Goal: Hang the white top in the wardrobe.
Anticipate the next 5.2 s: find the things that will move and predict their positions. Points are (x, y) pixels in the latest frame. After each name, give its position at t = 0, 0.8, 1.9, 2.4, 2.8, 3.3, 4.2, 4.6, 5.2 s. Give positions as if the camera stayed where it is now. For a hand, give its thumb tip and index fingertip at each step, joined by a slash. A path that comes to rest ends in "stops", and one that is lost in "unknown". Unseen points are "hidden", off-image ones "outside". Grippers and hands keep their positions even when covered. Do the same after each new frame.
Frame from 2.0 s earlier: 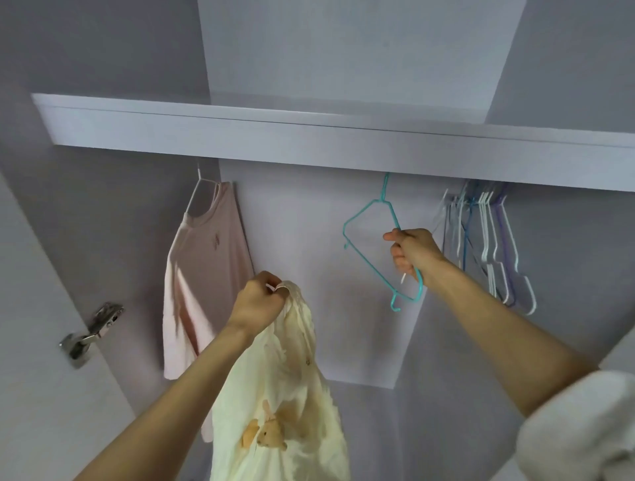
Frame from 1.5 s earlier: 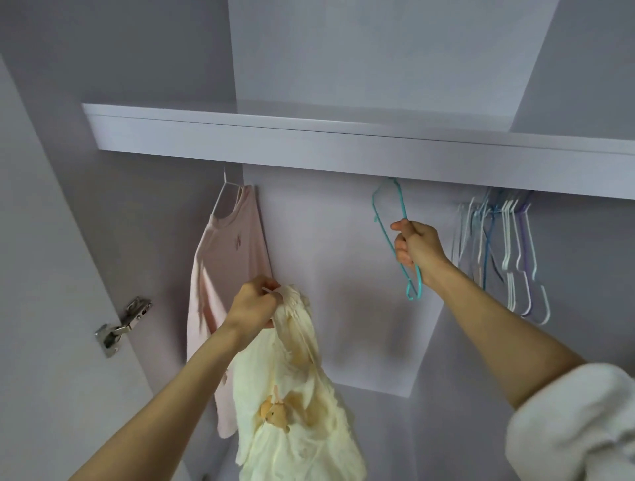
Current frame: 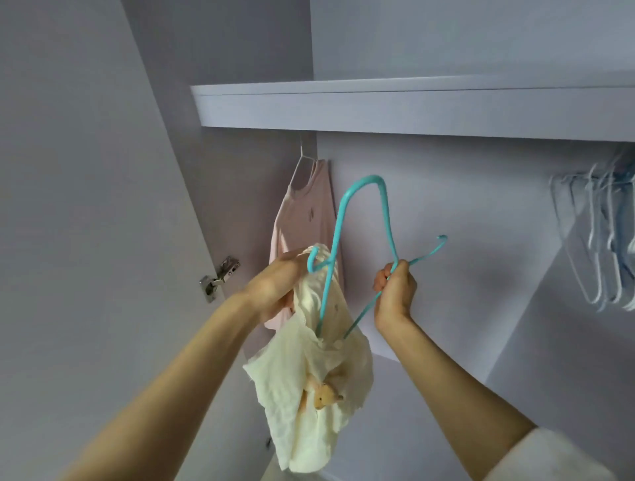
white short-sleeved top: (310, 367) (335, 364) (296, 376) (309, 375) (313, 362) (303, 375) (396, 389) (408, 334) (335, 270)
turquoise hanger: (362, 253) (380, 275) (341, 299) (339, 279) (330, 273) (316, 292) (382, 294) (388, 222) (334, 174)
left hand: (316, 264)/(328, 271) (227, 289)/(237, 282) (211, 289)/(217, 282) (265, 299)/(262, 291) (253, 279)/(256, 278) (242, 296)/(244, 296) (295, 302)/(291, 285) (295, 250)/(286, 224) (284, 234)/(293, 217)
right hand: (393, 268)/(393, 274) (413, 246)/(412, 247) (364, 271)/(366, 275) (337, 250)/(343, 257) (394, 276)/(408, 260) (398, 263)/(390, 259) (475, 312)/(474, 307) (419, 272)/(426, 273) (341, 208)/(349, 206)

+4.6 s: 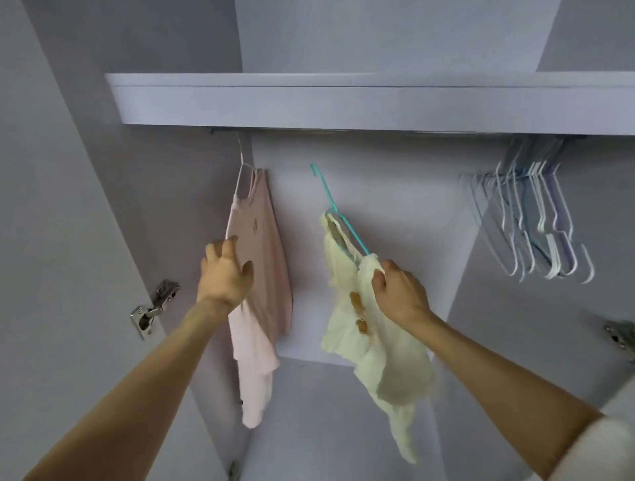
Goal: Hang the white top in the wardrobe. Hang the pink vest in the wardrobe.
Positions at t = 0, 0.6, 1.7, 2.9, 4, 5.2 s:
white short-sleeved top: (375, 332) (289, 277) (292, 227) stops
turquoise hanger: (342, 223) (279, 181) hidden hidden hidden (267, 182)
left hand: (248, 262)/(233, 235) (231, 247)/(239, 229) unknown
right hand: (378, 269)/(382, 269) (291, 215)/(297, 213) outside unknown

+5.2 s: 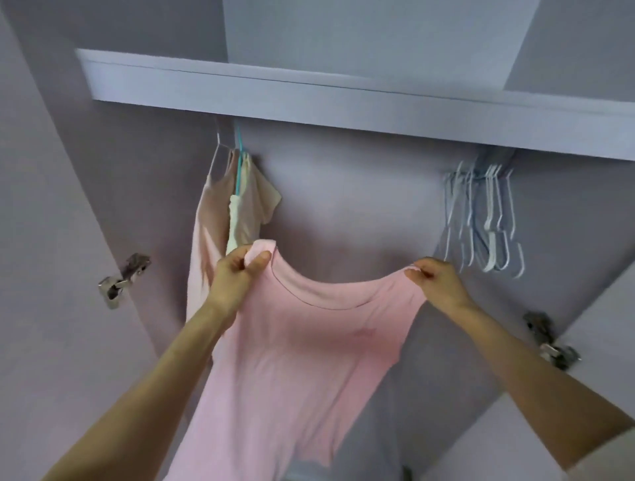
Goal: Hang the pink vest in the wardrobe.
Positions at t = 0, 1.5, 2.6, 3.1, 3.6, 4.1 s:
pink vest: (303, 362) (295, 366) (184, 386) (177, 379) (212, 384) (228, 389)
white hanger: hidden (379, 303) (241, 245) (221, 283) (240, 266) (237, 279)
left hand: (268, 251)/(269, 255) (281, 273)/(273, 265) (136, 283)/(135, 237) (33, 262)/(32, 219) (100, 301)/(89, 258) (87, 315)/(85, 291)
right hand: (407, 271)/(408, 275) (362, 286)/(363, 284) (281, 238)/(288, 254) (271, 258)/(261, 282) (243, 208)/(247, 243) (232, 218)/(243, 249)

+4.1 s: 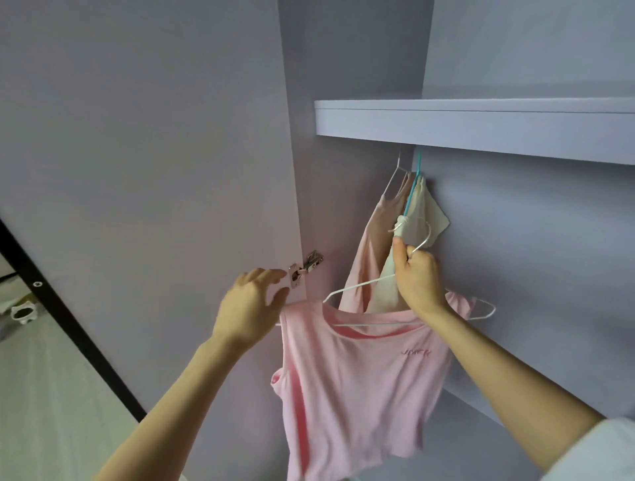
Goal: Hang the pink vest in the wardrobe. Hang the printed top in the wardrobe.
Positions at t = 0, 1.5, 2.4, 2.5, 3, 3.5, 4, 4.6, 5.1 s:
pink vest: (362, 387) (544, 430) (430, 256) stops
white hanger: (392, 293) (514, 306) (433, 194) (429, 199) (434, 208) stops
left hand: (283, 286)/(285, 269) (415, 266)/(414, 235) (396, 253)/(399, 226) (395, 259)/(397, 234) (278, 356)/(276, 337) outside unknown
right hand: (397, 236)/(400, 267) (595, 364)/(599, 380) (422, 233)/(425, 224) (415, 246)/(420, 234) (318, 346)/(309, 341) outside unknown

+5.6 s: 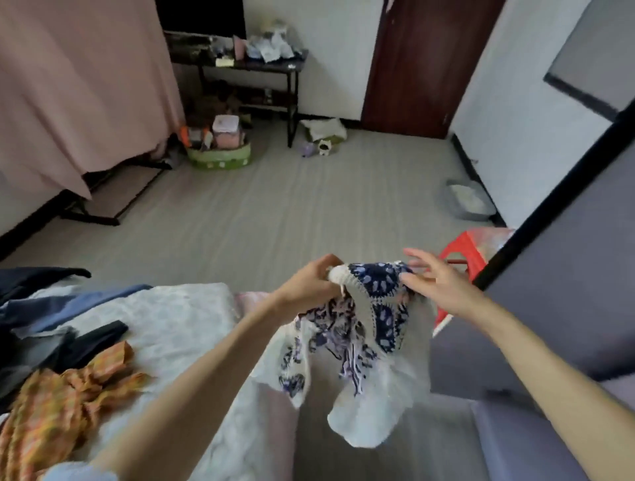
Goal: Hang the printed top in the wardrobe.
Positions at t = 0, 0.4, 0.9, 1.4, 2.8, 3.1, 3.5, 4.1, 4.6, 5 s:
blue and white printed top: (352, 337) (532, 406) outside outside outside outside outside outside outside outside
left hand: (333, 292)/(347, 274) outside outside outside outside outside outside outside outside outside
right hand: (395, 279)/(394, 253) outside/(633, 334) outside outside outside outside outside outside outside outside

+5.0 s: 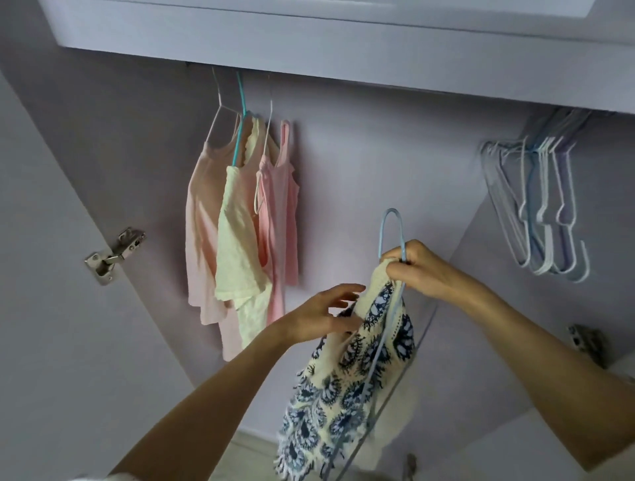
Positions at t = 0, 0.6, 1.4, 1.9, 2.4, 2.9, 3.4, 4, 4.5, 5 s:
blue and white printed top: (347, 377) (329, 329) (310, 341) (303, 346) (292, 331) (280, 328) (272, 317) (269, 316) (307, 338) (338, 345)
pale blue wire hanger: (387, 337) (394, 299) (361, 304) (366, 306) (345, 299) (268, 265) (256, 237) (274, 268) (304, 244) (360, 269)
left hand: (360, 322)/(369, 291) (258, 283)/(270, 257) (305, 271)/(306, 262) (316, 273)/(305, 271) (292, 269)/(286, 274) (228, 247)/(223, 254) (217, 234)/(216, 232) (226, 227)/(225, 248) (242, 238)/(245, 244) (307, 255)/(311, 262)
right hand: (389, 274)/(404, 274) (386, 252)/(392, 267) (330, 253)/(335, 268) (360, 291)/(356, 290) (356, 252)/(357, 234) (390, 269)/(379, 255) (350, 323)/(359, 337) (358, 265)/(356, 265) (398, 270)/(400, 275) (426, 314)/(438, 325)

